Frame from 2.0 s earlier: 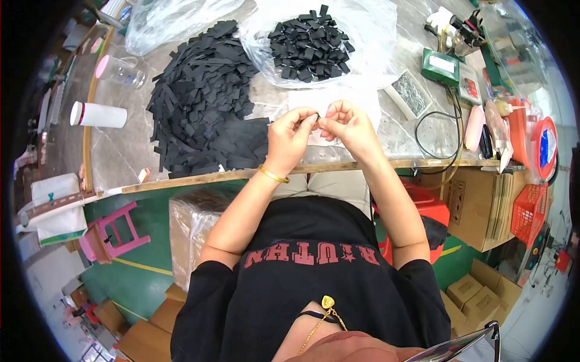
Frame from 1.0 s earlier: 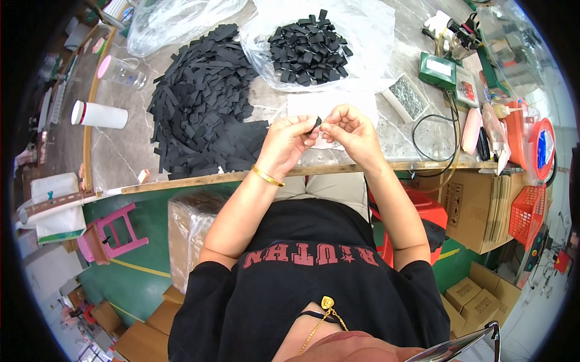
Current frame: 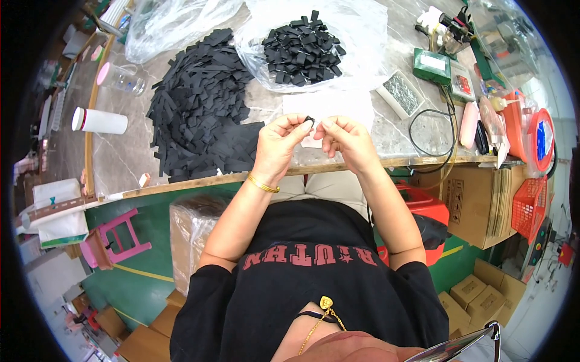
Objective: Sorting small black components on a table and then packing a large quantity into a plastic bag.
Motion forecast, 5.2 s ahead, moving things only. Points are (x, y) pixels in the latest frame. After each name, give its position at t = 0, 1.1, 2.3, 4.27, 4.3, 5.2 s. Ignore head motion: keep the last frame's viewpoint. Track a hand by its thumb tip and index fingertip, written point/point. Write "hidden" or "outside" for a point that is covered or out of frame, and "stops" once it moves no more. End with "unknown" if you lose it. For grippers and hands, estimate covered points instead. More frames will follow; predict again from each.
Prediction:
black fabric strip: (309, 120) (310, 127) (308, 33) hidden hidden hidden
black fabric strip: hidden hidden hidden (280, 127) (282, 127) (302, 125)
left hand: (306, 124)/(307, 119) (309, 129)/(310, 126) (312, 39)/(303, 33) (276, 120)/(275, 117) (277, 119)/(277, 115) (295, 116)/(297, 113)
right hand: (326, 121)/(322, 127) (322, 126)/(319, 136) (349, 96)/(348, 94) (327, 126)/(328, 126) (327, 124)/(328, 124) (321, 140)/(317, 136)

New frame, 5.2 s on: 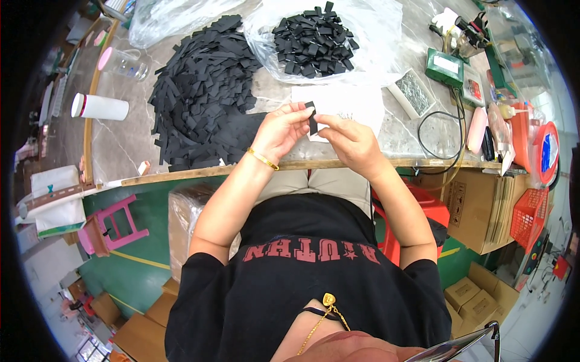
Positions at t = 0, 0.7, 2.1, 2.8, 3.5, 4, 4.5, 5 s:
left hand: (305, 108)/(307, 106) (314, 120)/(317, 114) (311, 113)/(313, 106) (314, 116)/(316, 109) (315, 116)/(318, 115) (311, 114)/(317, 114) (312, 116)/(319, 114) (309, 113)/(313, 110)
right hand: (331, 135)/(327, 131) (325, 122)/(323, 118) (325, 117)/(322, 115) (325, 120)/(328, 114) (326, 122)/(332, 116) (326, 123)/(333, 116) (330, 122)/(339, 116) (332, 124)/(342, 118)

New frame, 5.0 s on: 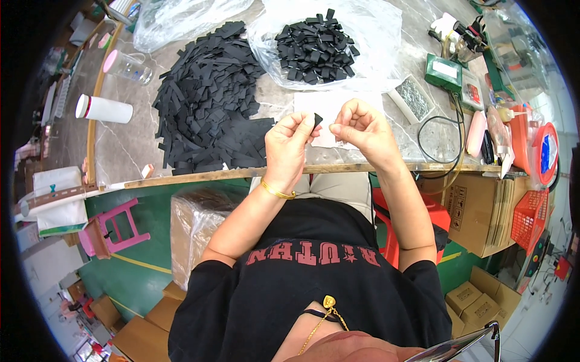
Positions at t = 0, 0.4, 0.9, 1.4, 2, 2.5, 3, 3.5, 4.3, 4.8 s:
left hand: (310, 118)/(315, 115) (310, 117)/(314, 116) (310, 122)/(312, 121) (309, 121)/(308, 120) (311, 123)/(316, 123) (311, 122)/(315, 121) (308, 124)/(311, 116) (307, 122)/(312, 118) (329, 44)/(307, 24) (288, 100)/(284, 90)
right hand: (333, 129)/(343, 123) (327, 129)/(335, 123) (324, 128)/(332, 121) (321, 128)/(330, 124) (327, 132)/(334, 124) (323, 128)/(335, 125) (325, 120)/(325, 125) (327, 121)/(323, 120) (343, 96)/(341, 95) (333, 120)/(334, 119)

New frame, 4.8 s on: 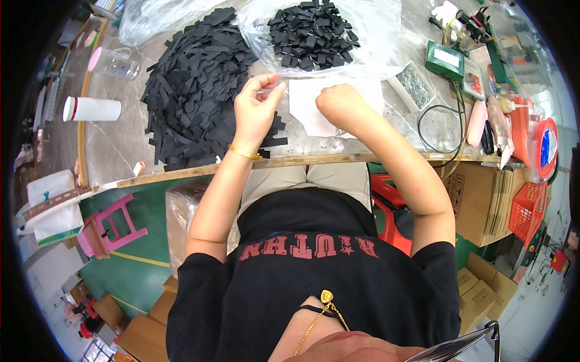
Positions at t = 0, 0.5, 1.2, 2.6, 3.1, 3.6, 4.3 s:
small metal safety pin: hidden (326, 102) (333, 106) (326, 119) (329, 119) (324, 115) (329, 116)
left hand: (282, 89)/(278, 78) (319, 116)/(322, 109) (329, 118)/(331, 118) (322, 120)/(325, 119) (325, 123)/(330, 126) (319, 117)/(324, 121) (248, 139)/(237, 143)
right hand: (331, 108)/(331, 107) (329, 98)/(329, 101) (340, 91)/(335, 93) (335, 125)/(332, 118) (333, 115)/(329, 113) (329, 116)/(329, 114) (334, 121)/(332, 115)

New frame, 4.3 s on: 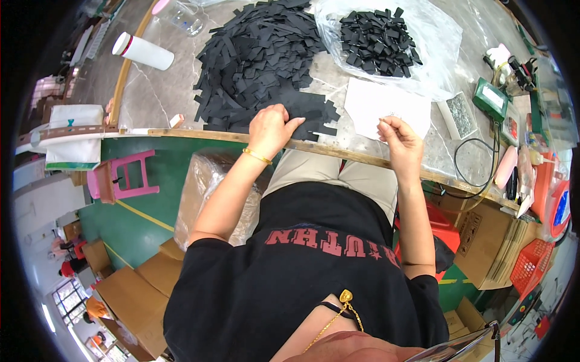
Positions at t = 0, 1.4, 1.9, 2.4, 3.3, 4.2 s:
black fabric strip: hidden (199, 81) (344, 109) (351, 109) (357, 114) (358, 102)
small metal safety pin: (380, 119) (357, 128) hidden hidden (364, 107) (358, 107)
left hand: (296, 121)/(284, 122) (203, 84)/(200, 84) (340, 106)/(343, 105) (342, 110)/(349, 105) (352, 110)/(355, 106) (353, 101)/(355, 96)
right hand: (383, 125)/(382, 119) (363, 131)/(365, 129) (351, 134)/(348, 128) (353, 122)/(355, 121) (372, 107)/(375, 106) (364, 111)/(366, 110)

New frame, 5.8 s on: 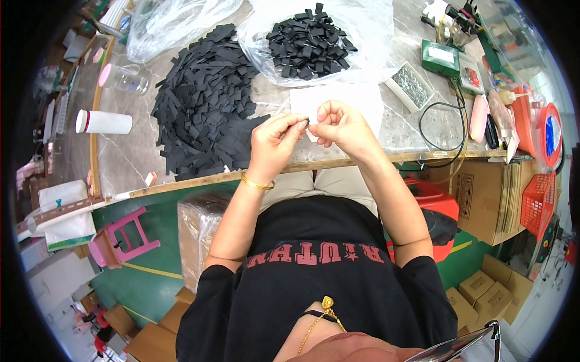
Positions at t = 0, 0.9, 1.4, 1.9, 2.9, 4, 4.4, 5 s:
left hand: (301, 125)/(303, 117) (301, 122)/(305, 123) (302, 126)/(306, 125) (303, 127)/(307, 127) (306, 128)/(305, 119) (307, 133)/(309, 126) stops
right hand: (311, 127)/(319, 120) (313, 131)/(324, 129) (315, 132)/(326, 130) (315, 133)/(326, 131) (323, 122)/(316, 130) (325, 128)/(321, 138) (323, 134)/(316, 127) (322, 135)/(319, 129)

